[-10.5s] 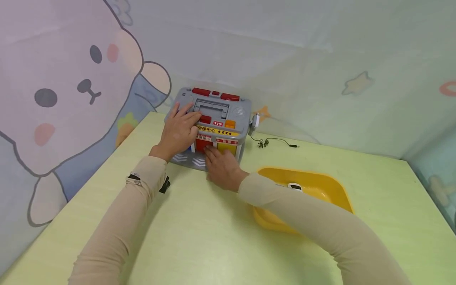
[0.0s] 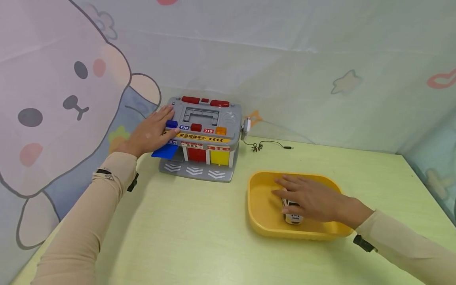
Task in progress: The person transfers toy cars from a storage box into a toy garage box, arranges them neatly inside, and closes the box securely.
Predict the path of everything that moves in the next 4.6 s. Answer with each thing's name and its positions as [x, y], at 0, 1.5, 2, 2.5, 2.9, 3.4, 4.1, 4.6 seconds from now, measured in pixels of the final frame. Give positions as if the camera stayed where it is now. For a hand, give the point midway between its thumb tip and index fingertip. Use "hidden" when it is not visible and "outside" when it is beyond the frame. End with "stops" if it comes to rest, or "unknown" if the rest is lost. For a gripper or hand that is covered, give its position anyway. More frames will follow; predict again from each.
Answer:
white toy police car: [292, 209] [291, 209] [291, 207] [292, 203] [289, 197] [283, 189] [268, 180] [250, 180]
right hand: [273, 197] [278, 209] [280, 211] [281, 207] [278, 201] [272, 197] [259, 190] [242, 190]

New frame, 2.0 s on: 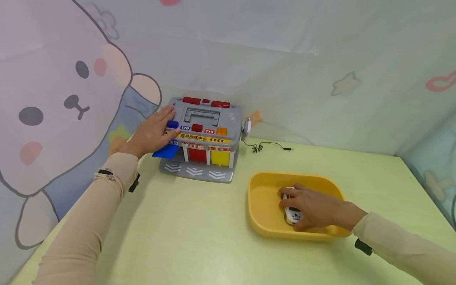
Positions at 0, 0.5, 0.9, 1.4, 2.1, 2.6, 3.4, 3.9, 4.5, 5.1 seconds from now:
white toy police car: [291, 208] [292, 204] [289, 198] [284, 190] [269, 180] [251, 181] [224, 183] [207, 185] [194, 185] [185, 182]
right hand: [280, 212] [282, 208] [278, 202] [272, 197] [260, 191] [243, 190] [217, 191] [200, 194] [189, 193] [181, 190]

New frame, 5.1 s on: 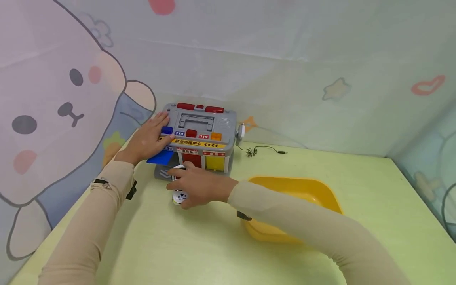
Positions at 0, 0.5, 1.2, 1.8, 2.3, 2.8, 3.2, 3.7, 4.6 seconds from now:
white toy police car: [180, 187] [178, 185] [176, 183] [174, 180] [171, 180] [167, 181] [166, 179] [165, 179] [165, 176]
right hand: [176, 195] [174, 193] [173, 192] [171, 190] [168, 188] [165, 184] [164, 181] stops

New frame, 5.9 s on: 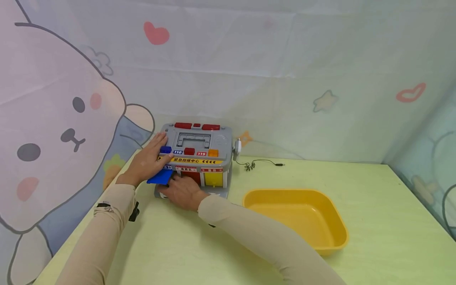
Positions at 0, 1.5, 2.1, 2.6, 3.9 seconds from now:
right hand: [166, 189] [169, 188] [170, 190] [172, 189] [163, 203]

